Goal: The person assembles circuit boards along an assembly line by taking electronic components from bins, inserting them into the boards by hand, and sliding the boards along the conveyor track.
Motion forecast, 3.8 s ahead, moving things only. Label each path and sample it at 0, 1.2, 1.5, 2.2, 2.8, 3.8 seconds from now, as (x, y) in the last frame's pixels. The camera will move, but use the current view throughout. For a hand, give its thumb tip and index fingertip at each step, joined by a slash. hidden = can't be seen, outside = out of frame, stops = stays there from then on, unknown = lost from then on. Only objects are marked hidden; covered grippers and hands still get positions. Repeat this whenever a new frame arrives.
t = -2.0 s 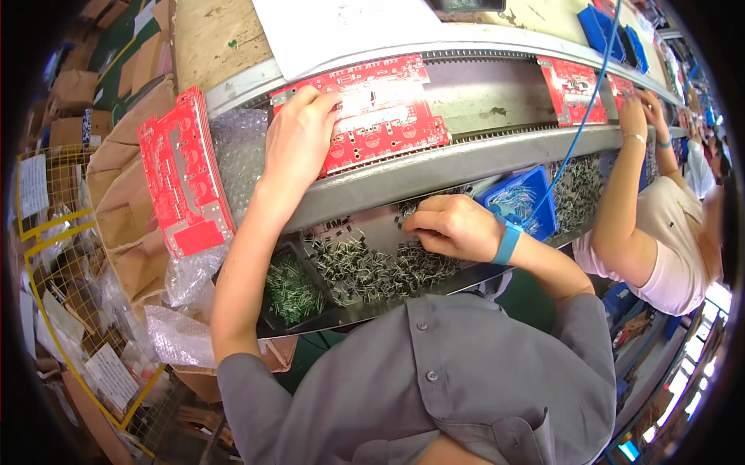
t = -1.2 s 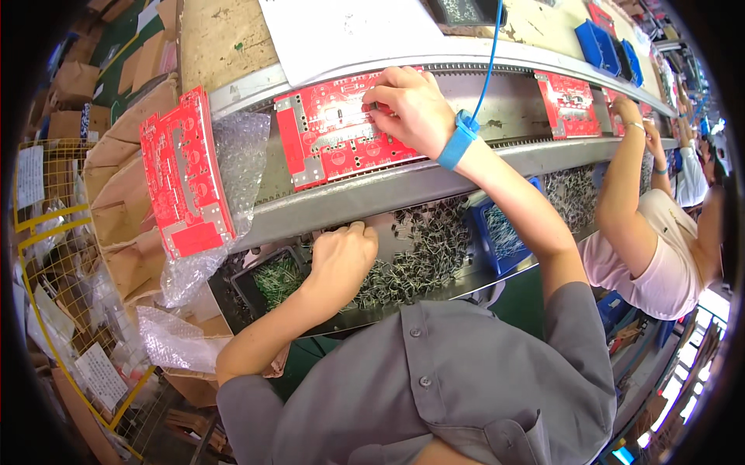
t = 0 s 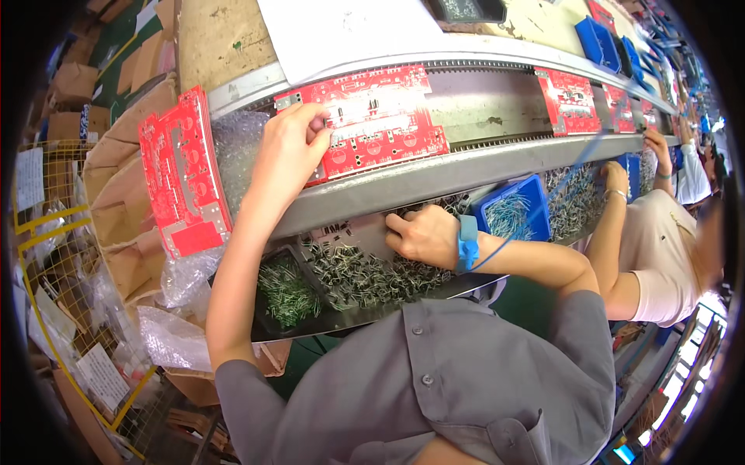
left hand: (324, 129)/(323, 114) (333, 115)/(334, 105) (334, 117)/(332, 111) (345, 242)/(346, 240) (339, 250)/(340, 241) (359, 245)/(359, 236)
right hand: (408, 244)/(406, 238) (406, 243)/(406, 238) (409, 248)/(409, 243) (391, 124)/(381, 110) (374, 107)/(371, 99) (371, 110)/(369, 102)

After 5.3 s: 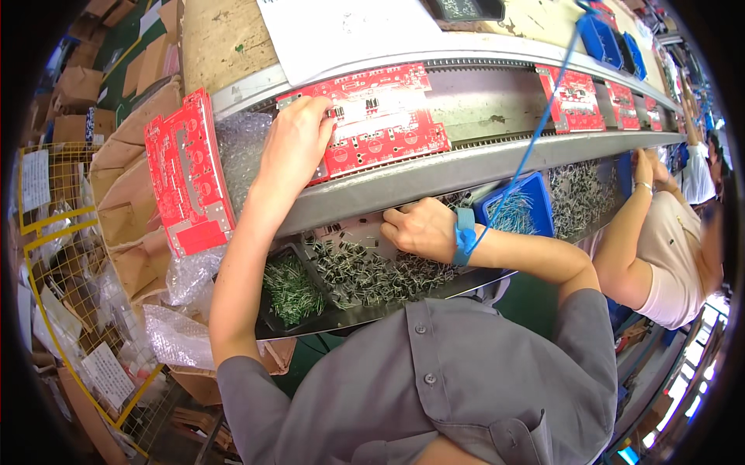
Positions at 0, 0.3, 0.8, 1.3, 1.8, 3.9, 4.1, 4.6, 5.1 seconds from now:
left hand: (326, 119)/(326, 104) (327, 119)/(327, 109) (361, 185)/(357, 179) (376, 248)/(373, 245) (377, 251)/(380, 244) (319, 124)/(319, 109) (315, 125)/(316, 108) (322, 122)/(322, 109) (303, 137)/(298, 127)
right hand: (402, 236)/(401, 230) (402, 238)/(401, 233) (421, 214)/(405, 207) (374, 114)/(369, 102) (373, 110)/(374, 103) (507, 240)/(509, 233) unknown

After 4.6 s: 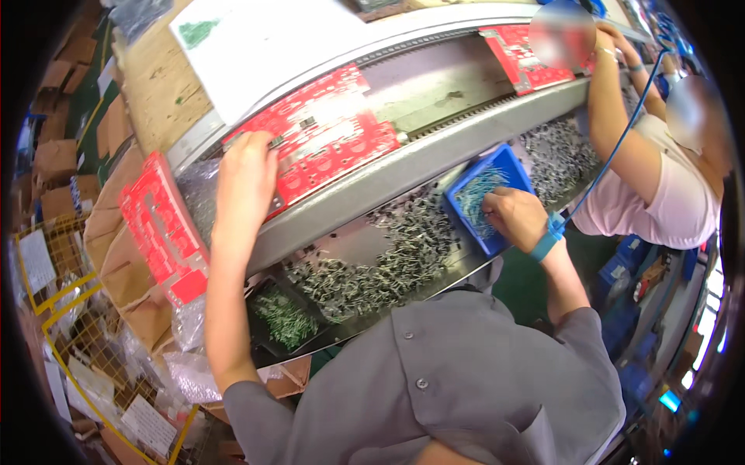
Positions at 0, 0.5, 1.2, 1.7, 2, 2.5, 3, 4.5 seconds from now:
left hand: (270, 152)/(267, 139) (254, 173)/(247, 164) (283, 320)/(278, 312) (282, 312)/(277, 309) (286, 313)/(280, 311) (281, 314)/(277, 313) (271, 311)/(265, 297) (342, 138)/(341, 130)
right hand: (492, 217)/(491, 211) (479, 197)/(480, 189) (487, 194)/(489, 189) (489, 199)/(480, 190) (430, 158)/(417, 150) (365, 125)/(358, 119) (369, 134)/(361, 133) (460, 183)/(451, 168)

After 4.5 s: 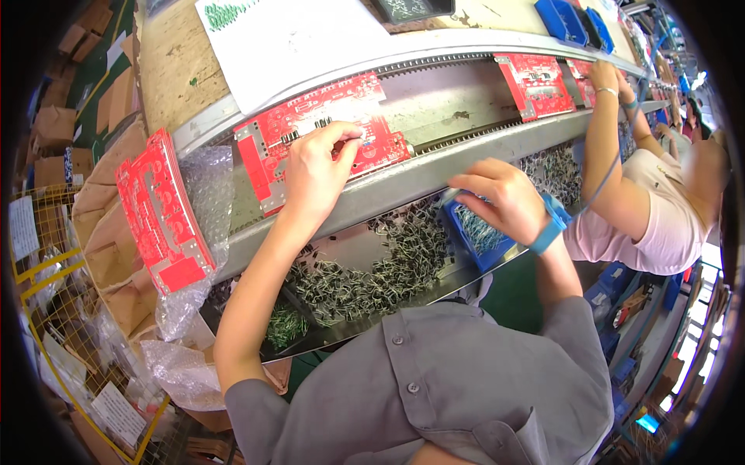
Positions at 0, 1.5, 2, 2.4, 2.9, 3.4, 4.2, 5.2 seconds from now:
left hand: (354, 142)/(355, 134) (277, 321)/(270, 304) (284, 310)/(278, 308) (282, 308)/(278, 304) (272, 309)/(269, 309) (257, 308)/(256, 303) (274, 230)/(276, 220) (320, 157)/(318, 151)
right hand: (463, 199)/(457, 183) (488, 197)/(486, 189) (355, 146)/(339, 142) (348, 142)/(336, 137) (349, 146)/(338, 141) (353, 156)/(340, 152) (363, 166)/(347, 154) (480, 229)/(478, 225)

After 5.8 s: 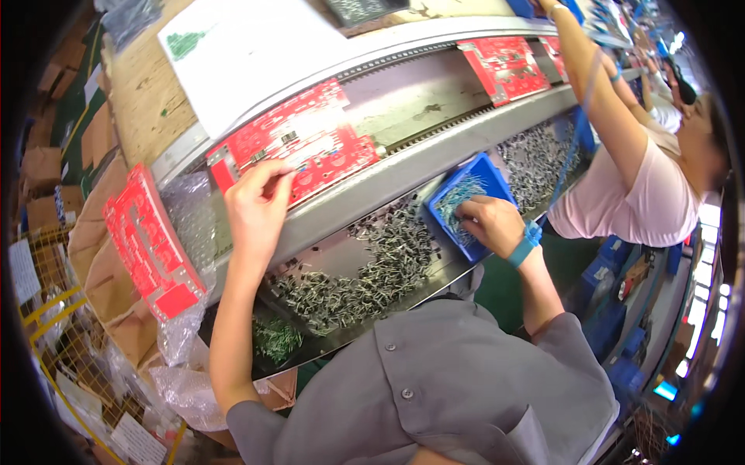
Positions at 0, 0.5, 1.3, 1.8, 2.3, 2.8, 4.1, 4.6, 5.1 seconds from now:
left hand: (288, 175)/(286, 168) (284, 174)/(284, 168) (289, 172)/(288, 167) (289, 170)/(289, 166) (299, 176)/(298, 171) (266, 244)/(257, 236) (267, 336)/(263, 333) (254, 324)/(257, 321) (252, 212)/(249, 198)
right hand: (467, 224)/(462, 216) (464, 200)/(464, 195) (470, 209)/(466, 202) (477, 206)/(473, 201) (486, 202)/(477, 200) (342, 163)/(332, 155) (289, 180)/(278, 178) (295, 186)/(280, 182) (345, 212)/(314, 198)

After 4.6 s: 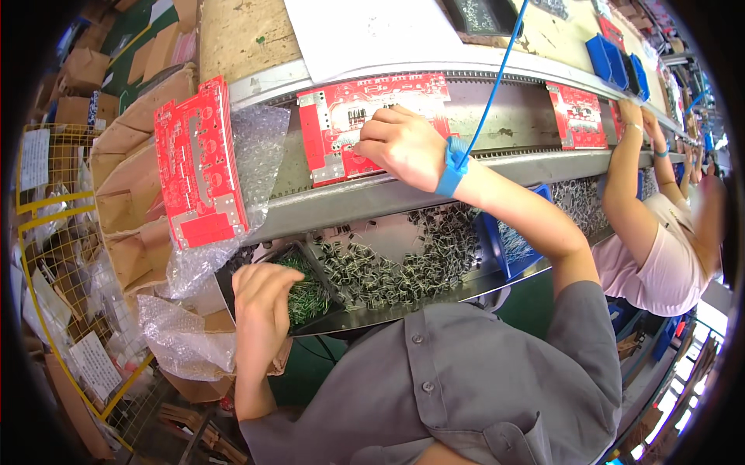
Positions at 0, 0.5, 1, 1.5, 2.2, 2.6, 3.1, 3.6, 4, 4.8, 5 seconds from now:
red circuit board: (380, 127) (380, 127) (380, 127) (380, 127) (380, 127) (380, 127) (416, 114) (580, 116) stops
red circuit board: (199, 166) (199, 166) (199, 166) (199, 166) (199, 166) (199, 166) (200, 157) (202, 148) (374, 142) (371, 128) (374, 130)
left hand: (286, 280)/(292, 277) (327, 166)/(329, 151) (341, 148)/(341, 139) (341, 150)/(340, 141) (342, 151)/(341, 142) (347, 151)/(349, 145) (232, 139)/(193, 107) (236, 169)/(180, 126) (370, 202)/(389, 138) (371, 182)/(375, 141) (374, 182)/(378, 142)
right hand: (373, 157)/(361, 148) (413, 197)/(391, 174) (410, 198)/(389, 173) (409, 199)/(389, 174) (409, 199)/(389, 173) (401, 203)/(382, 176) (378, 182)/(351, 165) (522, 134)/(516, 122) (425, 128)/(412, 118) (329, 6)/outside outside

